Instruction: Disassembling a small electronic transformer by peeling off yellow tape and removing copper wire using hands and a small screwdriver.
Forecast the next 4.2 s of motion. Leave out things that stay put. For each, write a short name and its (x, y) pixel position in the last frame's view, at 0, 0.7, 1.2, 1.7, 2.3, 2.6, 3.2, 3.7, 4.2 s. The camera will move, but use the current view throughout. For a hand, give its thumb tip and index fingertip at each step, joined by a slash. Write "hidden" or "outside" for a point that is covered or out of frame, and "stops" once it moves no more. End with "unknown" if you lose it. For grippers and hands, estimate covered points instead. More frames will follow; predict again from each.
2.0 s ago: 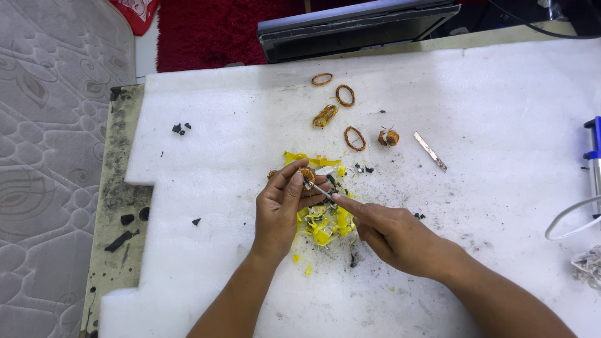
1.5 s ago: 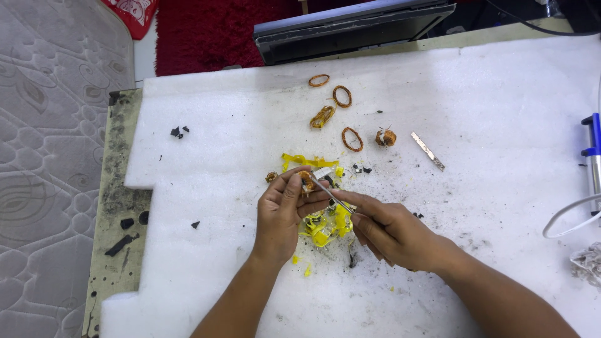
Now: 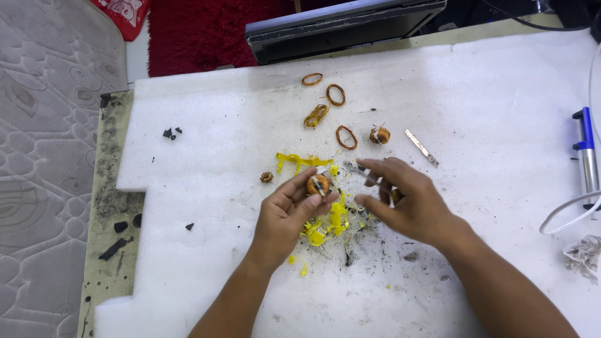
yellow and black screwdriver: (383, 186) (420, 132) (395, 146) (386, 168) (367, 203) (366, 205) (363, 215) (366, 207) (373, 193)
large copper toroidal coil: (318, 185) (429, 125) (439, 136) stops
large copper toroidal coil: (379, 136) (379, 136) (379, 136) (357, 168) (339, 195) (339, 197) (335, 197) (328, 197) (331, 193)
left hand: (318, 199)/(318, 173) (307, 191)/(306, 180) (315, 191)/(318, 188) (325, 197)/(319, 175) (340, 209)/(331, 184) (340, 210)/(335, 185) (339, 209)/(333, 185) (331, 206)/(331, 182) (332, 206)/(327, 178)
right hand: (362, 197)/(358, 163) (425, 139)/(428, 110) (393, 145)/(387, 119) (361, 176)/(359, 158) (349, 202)/(340, 182) (356, 206)/(345, 188) (355, 208)/(343, 187) (345, 210)/(337, 191) (359, 197)/(345, 178)

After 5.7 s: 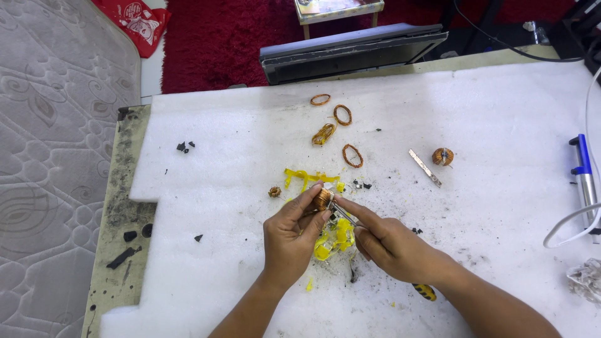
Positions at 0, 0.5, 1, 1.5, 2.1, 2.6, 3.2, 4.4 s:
yellow and black screwdriver: (366, 232) (364, 236) (368, 233) (370, 227) (436, 143) (426, 139) (394, 167) (415, 181)
large copper toroidal coil: (323, 199) (322, 201) (319, 203) (343, 219) (427, 143) (419, 151) (425, 152) (425, 152)
small copper toroidal coil: (274, 192) (274, 192) (274, 192) (274, 192) (274, 191) (275, 190) (279, 186) (328, 199)
left hand: (327, 217)/(318, 186) (320, 208)/(323, 195) (319, 207)/(320, 191) (344, 226)/(343, 213) (334, 254)/(287, 169) (271, 198)/(274, 180) (277, 191)/(278, 178) (323, 208)/(325, 194)
right hand: (358, 231)/(334, 197) (358, 232)/(336, 193) (361, 225)/(335, 195) (353, 229)/(340, 202) (423, 149)/(429, 132) (424, 156)/(425, 128) (398, 169)/(390, 156) (357, 208)/(353, 206)

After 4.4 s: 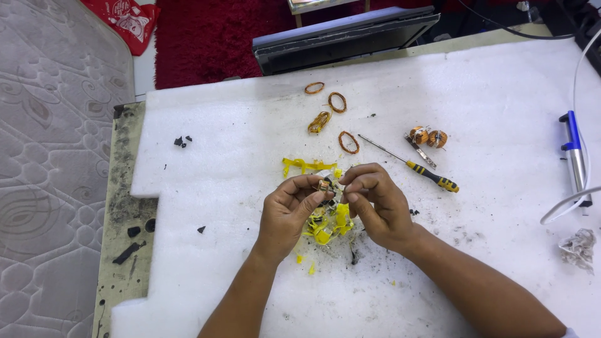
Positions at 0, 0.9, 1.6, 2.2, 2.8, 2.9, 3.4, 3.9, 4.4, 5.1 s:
small copper toroidal coil: (325, 185) (329, 189) (327, 188) (327, 191) (328, 195) (328, 193) (329, 197) (323, 188) (327, 190) (328, 192)
left hand: (320, 195)/(322, 181) (327, 197)/(325, 183) (325, 196)/(320, 181) (327, 197)/(325, 181) (332, 202)/(328, 184) (330, 203)/(327, 185) (330, 204)/(328, 186) (323, 195)/(321, 180) (325, 199)/(324, 182) (327, 199)/(326, 184)
right hand: (354, 193)/(350, 192) (341, 195)/(338, 186) (340, 194)/(339, 186) (336, 201)/(334, 181) (347, 194)/(343, 194) (348, 193)/(344, 196) (344, 200)/(339, 201) (341, 199)/(344, 200) (341, 197)/(337, 190) (340, 197)/(335, 192)

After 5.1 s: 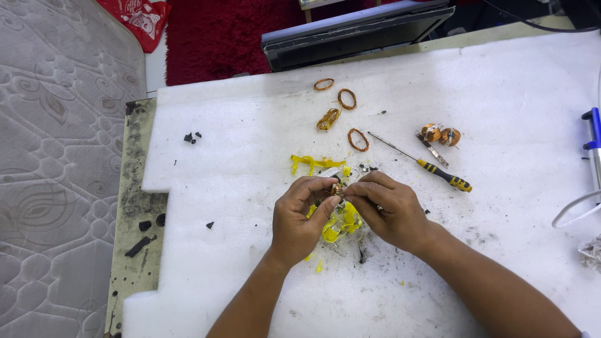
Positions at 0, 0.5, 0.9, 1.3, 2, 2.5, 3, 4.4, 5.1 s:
right hand: (348, 194)/(343, 190) (348, 193)/(346, 188) (349, 193)/(349, 192) (347, 195)/(344, 194) (348, 192)/(345, 191) (348, 196)/(347, 191) (348, 193)/(346, 191) (346, 196)/(336, 192) (345, 202)/(349, 202)

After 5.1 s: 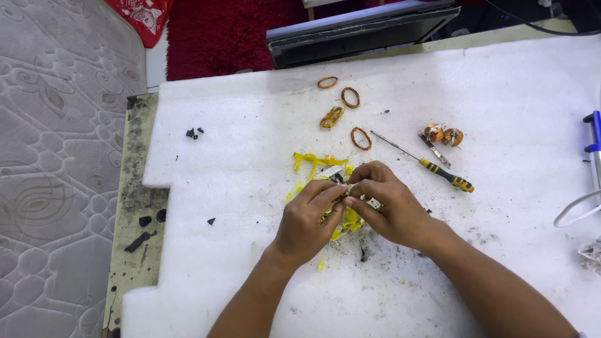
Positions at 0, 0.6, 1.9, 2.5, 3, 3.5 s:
right hand: (348, 200)/(351, 200) (346, 203)/(346, 205) (355, 195)/(352, 189) (351, 192)/(349, 189) (357, 188)/(355, 186) (353, 191)/(355, 187)

